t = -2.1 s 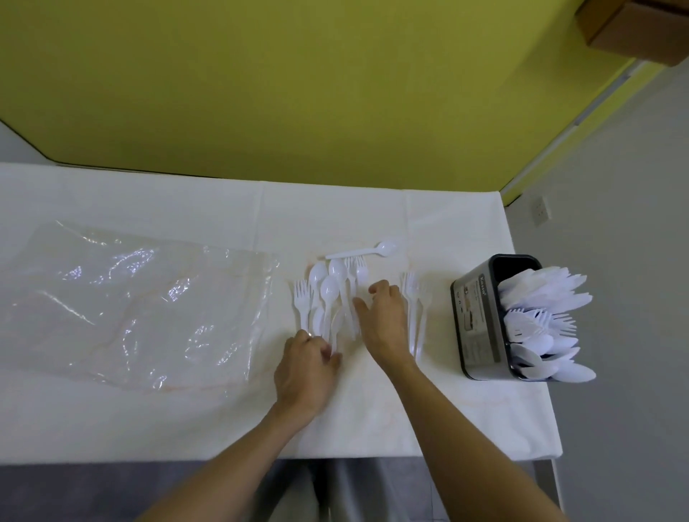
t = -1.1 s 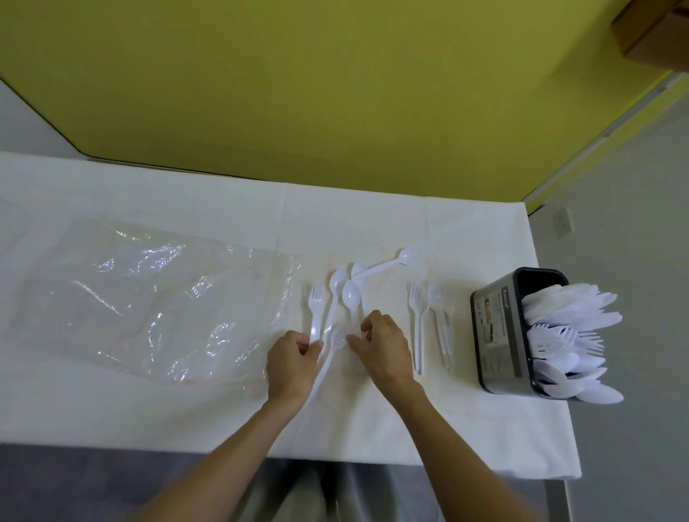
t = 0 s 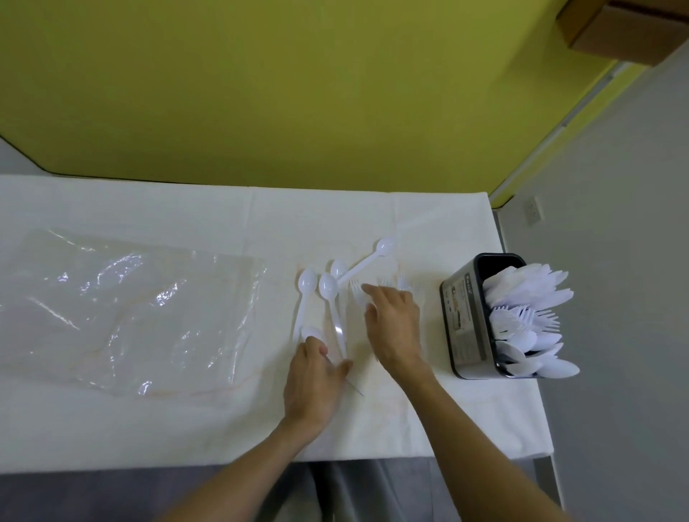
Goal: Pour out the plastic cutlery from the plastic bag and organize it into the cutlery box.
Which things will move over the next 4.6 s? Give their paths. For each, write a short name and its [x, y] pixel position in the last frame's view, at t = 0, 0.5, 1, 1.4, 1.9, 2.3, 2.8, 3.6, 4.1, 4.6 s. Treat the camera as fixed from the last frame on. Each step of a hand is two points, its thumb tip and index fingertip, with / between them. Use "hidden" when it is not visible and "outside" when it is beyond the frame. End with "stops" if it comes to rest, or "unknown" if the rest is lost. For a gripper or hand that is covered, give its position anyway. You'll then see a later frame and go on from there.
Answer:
bunch of white plastic forks: [407, 296] [407, 296] [407, 296] [408, 307] [448, 339] [499, 352] outside outside outside hidden
bunch of white plastic forks: [363, 299] [377, 342] [367, 304] [365, 305] [382, 323] [374, 342] [395, 344] [503, 301] [507, 309] hidden
white plastic spoon: [325, 353] [311, 317] [313, 327] stops
left hand: [352, 357]/[329, 352] [305, 321]/[305, 304] [302, 327]/[298, 314] [373, 316]/[361, 304] [376, 337]/[371, 327] [381, 345]/[375, 355] [403, 343]/[396, 351] [514, 315]/[510, 315] [502, 332]/[512, 323] [496, 339]/[502, 323]
right hand: [374, 306]/[367, 285] [363, 281]/[360, 272] [379, 312]/[401, 299] [399, 334]/[411, 329] [409, 362]/[412, 364] [420, 351]/[426, 362] [544, 313]/[547, 318] [529, 317]/[550, 336] [535, 321]/[538, 300] [521, 341]/[526, 291]

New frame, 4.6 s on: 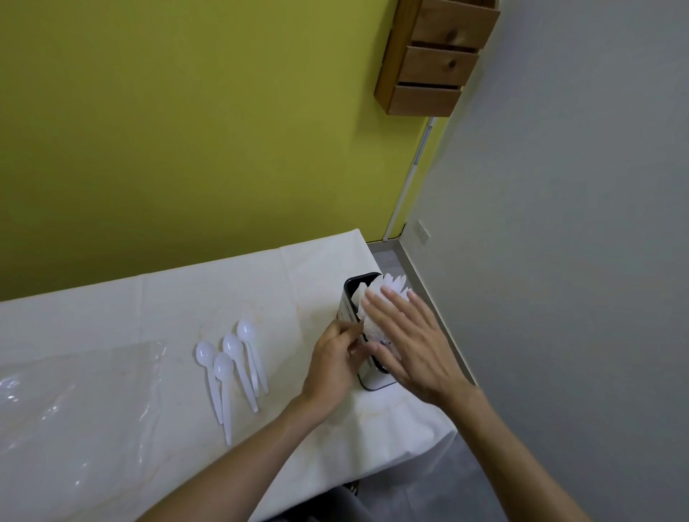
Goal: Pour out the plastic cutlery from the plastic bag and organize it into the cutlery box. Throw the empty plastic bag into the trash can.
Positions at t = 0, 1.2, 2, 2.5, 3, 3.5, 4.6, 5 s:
clear plastic bag: [73, 430] [73, 430] [73, 430] [73, 430] [73, 430] [73, 430] [73, 430] outside
metal cutlery box with black rim: [372, 334] [372, 334] [372, 334] [372, 334] [372, 334] [372, 334] [231, 273] [232, 275]
white plastic spoon: [209, 377] [197, 385] [310, 320] [385, 335] hidden hidden hidden hidden
white plastic spoon: [225, 391] [197, 389] [311, 325] [385, 335] hidden hidden hidden hidden
white plastic spoon: [239, 367] [238, 365] [396, 340] [435, 338] hidden hidden hidden hidden
white plastic spoon: [252, 351] [239, 365] [397, 340] [434, 338] hidden hidden hidden hidden
left hand: [368, 343]/[370, 329] [201, 409]/[185, 414] [320, 338]/[318, 342] [389, 342]/[392, 339] [372, 377]/[374, 343] [348, 284]/[351, 283] [182, 268]/[180, 278] [160, 456]/[135, 450]
right hand: [370, 337]/[367, 298] [235, 378]/[249, 368] [371, 350]/[373, 351] [413, 349]/[420, 352] [381, 376]/[405, 327] [366, 371]/[390, 360] [267, 277]/[278, 242] [290, 354]/[290, 331]

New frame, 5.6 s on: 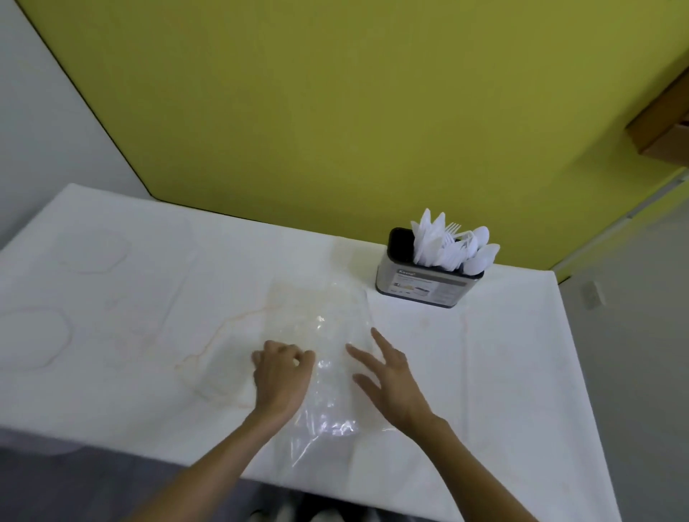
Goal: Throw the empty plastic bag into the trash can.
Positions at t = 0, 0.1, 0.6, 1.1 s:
clear plastic bag: [321, 371] [318, 376] [421, 395] outside
left hand: [308, 353]/[308, 367] [295, 364]/[271, 365] [403, 372]/[394, 345] outside
right hand: [357, 375]/[348, 348] [351, 383]/[338, 359] [434, 372]/[433, 354] outside

